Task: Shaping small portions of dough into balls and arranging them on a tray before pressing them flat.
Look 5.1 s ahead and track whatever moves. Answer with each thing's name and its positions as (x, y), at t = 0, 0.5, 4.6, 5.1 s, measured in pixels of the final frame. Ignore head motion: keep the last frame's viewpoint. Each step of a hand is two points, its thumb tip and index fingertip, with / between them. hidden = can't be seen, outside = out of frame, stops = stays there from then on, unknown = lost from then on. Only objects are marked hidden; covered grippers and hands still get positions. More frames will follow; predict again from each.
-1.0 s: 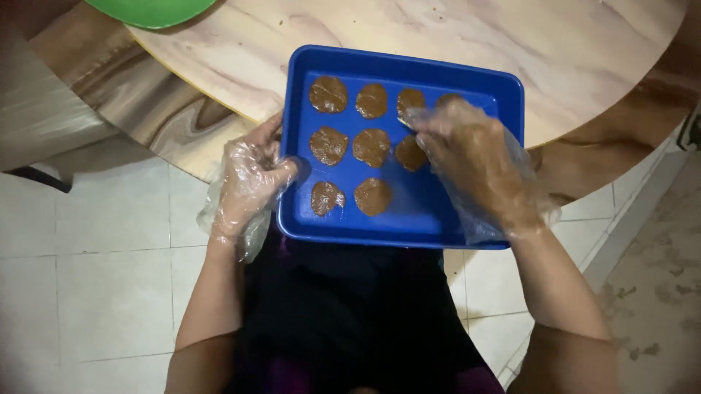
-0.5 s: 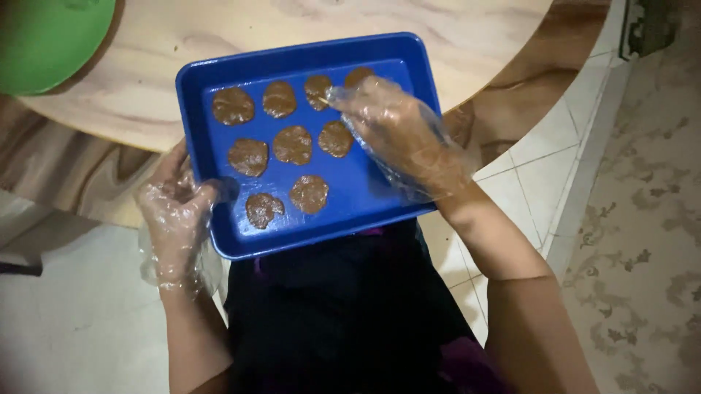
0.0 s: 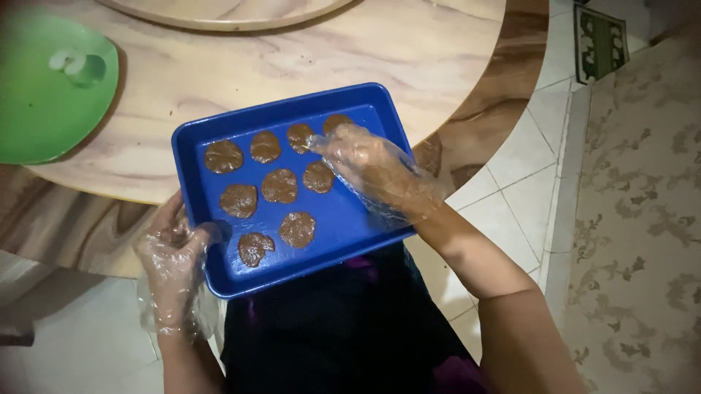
small thin metal utensil: (312, 144) (313, 144) (291, 148) (288, 153)
left hand: (218, 227)/(188, 183) (219, 225)/(190, 185) (597, 376)/(606, 349) (202, 222)/(150, 196)
right hand: (323, 151)/(331, 154) (324, 151)/(333, 157) (309, 161)/(303, 158) (296, 165)/(300, 167)

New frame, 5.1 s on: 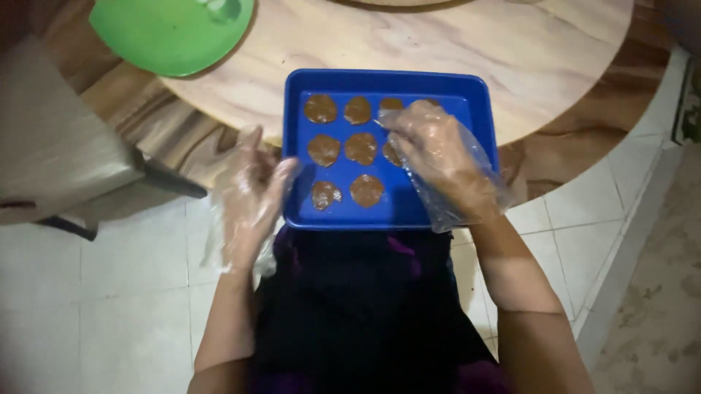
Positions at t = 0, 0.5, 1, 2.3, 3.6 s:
blue plastic tray: (389, 150) (407, 145) (408, 142) (411, 151) (414, 136)
small thin metal utensil: (382, 123) (377, 119) (356, 106) (358, 116) (362, 104)
left hand: (295, 162)/(259, 127) (318, 156)/(307, 120) (312, 152)/(302, 113) (330, 173)/(323, 126) (318, 155)/(318, 105)
right hand: (386, 136)/(389, 138) (385, 130)/(388, 126) (369, 112)/(368, 113) (370, 126)/(365, 123) (381, 111)/(367, 106)

